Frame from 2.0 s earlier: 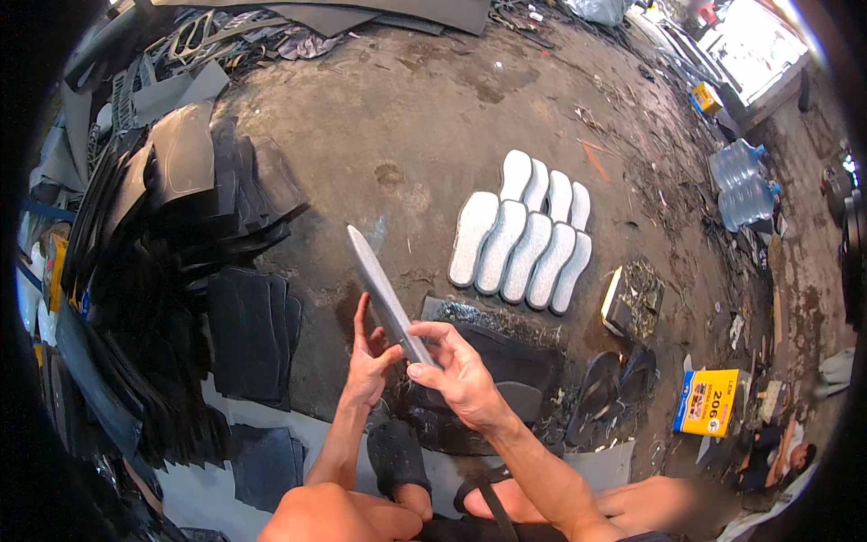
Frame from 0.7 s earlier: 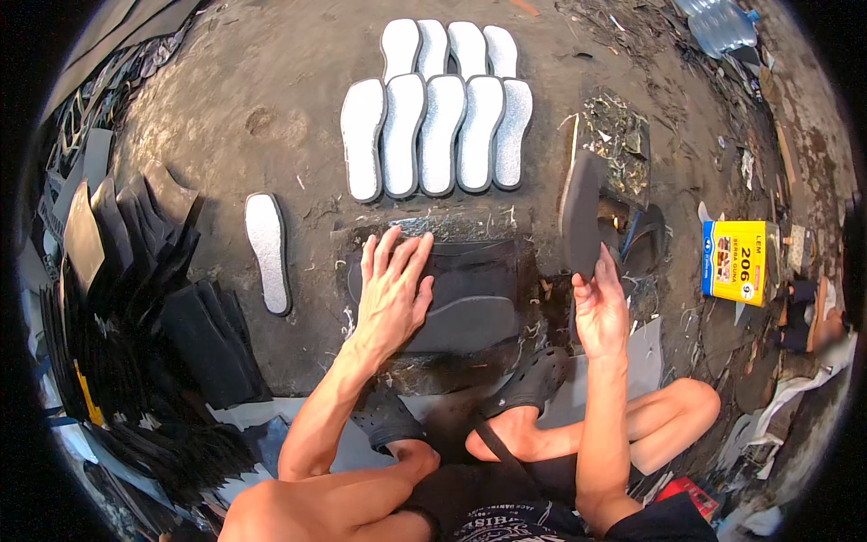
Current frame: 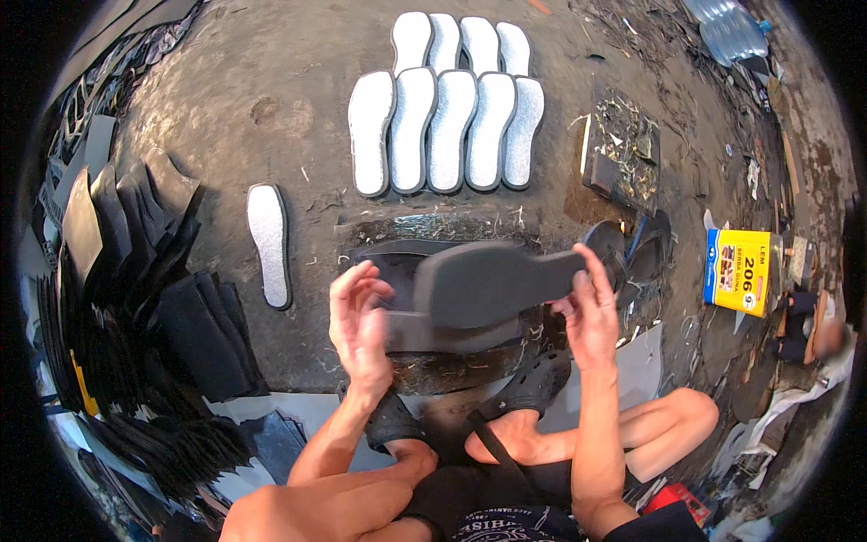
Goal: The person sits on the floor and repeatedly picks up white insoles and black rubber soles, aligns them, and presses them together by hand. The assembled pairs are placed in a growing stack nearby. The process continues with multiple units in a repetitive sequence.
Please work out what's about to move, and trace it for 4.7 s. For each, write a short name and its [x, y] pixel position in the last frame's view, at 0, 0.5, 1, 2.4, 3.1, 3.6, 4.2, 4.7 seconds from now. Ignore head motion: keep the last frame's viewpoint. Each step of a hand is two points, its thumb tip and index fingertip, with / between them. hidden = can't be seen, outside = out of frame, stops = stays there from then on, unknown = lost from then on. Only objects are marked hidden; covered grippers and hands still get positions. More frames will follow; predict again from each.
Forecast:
black rubber sole: [494, 282] [439, 282] [438, 279] [377, 304] hidden hidden [404, 291] [404, 291]
black rubber sheet: hidden hidden hidden hidden hidden [310, 414] [262, 400] [286, 423]
thin stack of black rubber sheets: [276, 442] [276, 442] [276, 442] [276, 442] [290, 441] [306, 431] [239, 449] [267, 462]
left hand: [398, 308]/[373, 266] [374, 298]/[357, 282] [377, 297]/[361, 280] [321, 355]/[328, 324] [282, 444]/[261, 448] [301, 476]/[315, 467] [271, 456]/[284, 447] [278, 471]/[277, 455]
right hand: [579, 278]/[574, 249] [514, 278]/[524, 259] [512, 274]/[519, 255] [484, 267]/[477, 272] [420, 347]/[420, 337] [334, 406]/[323, 388] [292, 443]/[287, 425] [289, 426]/[295, 413]

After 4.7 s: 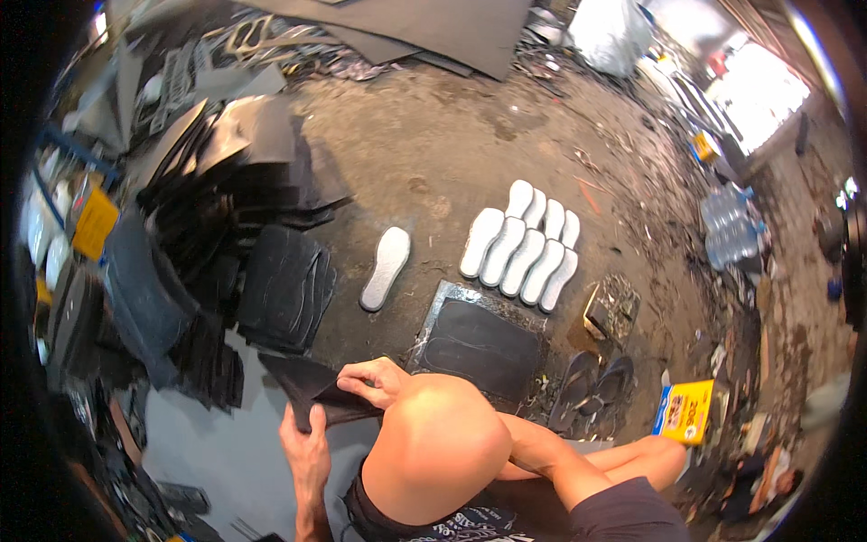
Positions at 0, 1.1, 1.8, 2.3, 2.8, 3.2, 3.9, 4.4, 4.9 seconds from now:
black sole with white insole: [385, 268] [385, 268] [393, 276] [453, 236] [566, 352] [495, 378] [582, 316] [543, 340] [506, 352]
black rubber sheet: [325, 383] [504, 356] [495, 359] [495, 359] [498, 346] [499, 337] [501, 340] [488, 353] [495, 332]
left hand: [325, 401]/[327, 392] [374, 361]/[339, 317] [261, 327]/[252, 324] [469, 402]/[473, 346] [451, 378]/[484, 326] [448, 348]/[453, 342] [464, 327]/[461, 329] [452, 356]/[461, 342] [446, 341]/[438, 334]
right hand: [356, 375]/[359, 373] [448, 336]/[462, 326] [359, 323]/[362, 322] [437, 260]/[458, 220] [581, 348]/[548, 344] [524, 382]/[500, 381] [599, 365]/[598, 355] [577, 368]/[579, 355] [534, 376]/[541, 367]

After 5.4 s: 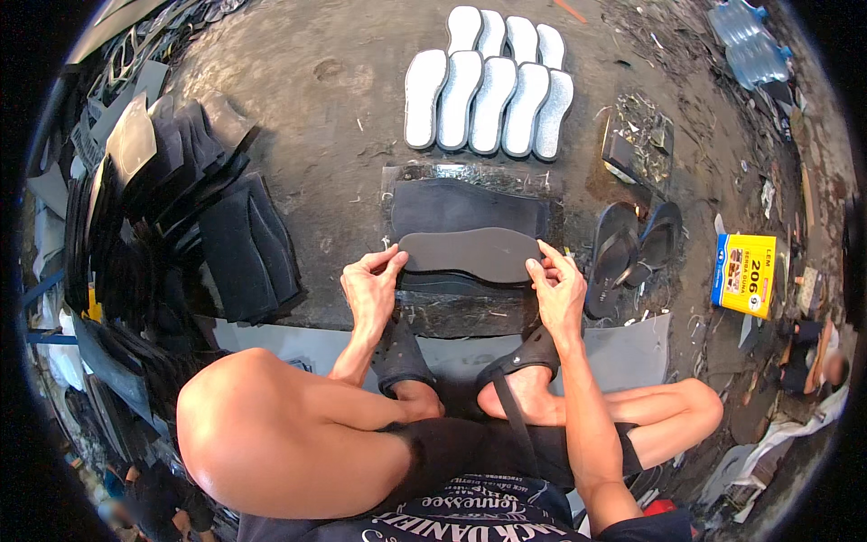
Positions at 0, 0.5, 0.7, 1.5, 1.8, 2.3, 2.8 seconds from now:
black sole with white insole: [469, 255] [468, 250] [466, 249] [467, 250] [435, 259] [397, 277] [397, 277]
thin stack of black rubber sheets: [245, 403] [245, 403] [245, 403] [245, 403] [245, 403] [295, 412] [196, 448]
left hand: [405, 255]/[395, 245] [405, 254]/[396, 246] [403, 256]/[396, 253] [457, 283]/[445, 234] [419, 287]/[390, 246] [301, 412]/[299, 417] [279, 392]/[276, 367]
right hand: [530, 263]/[539, 244] [525, 265]/[535, 247] [524, 263]/[535, 256] [504, 259]/[510, 269] [516, 257]/[526, 267] [439, 282]/[448, 280] [291, 352]/[251, 314]

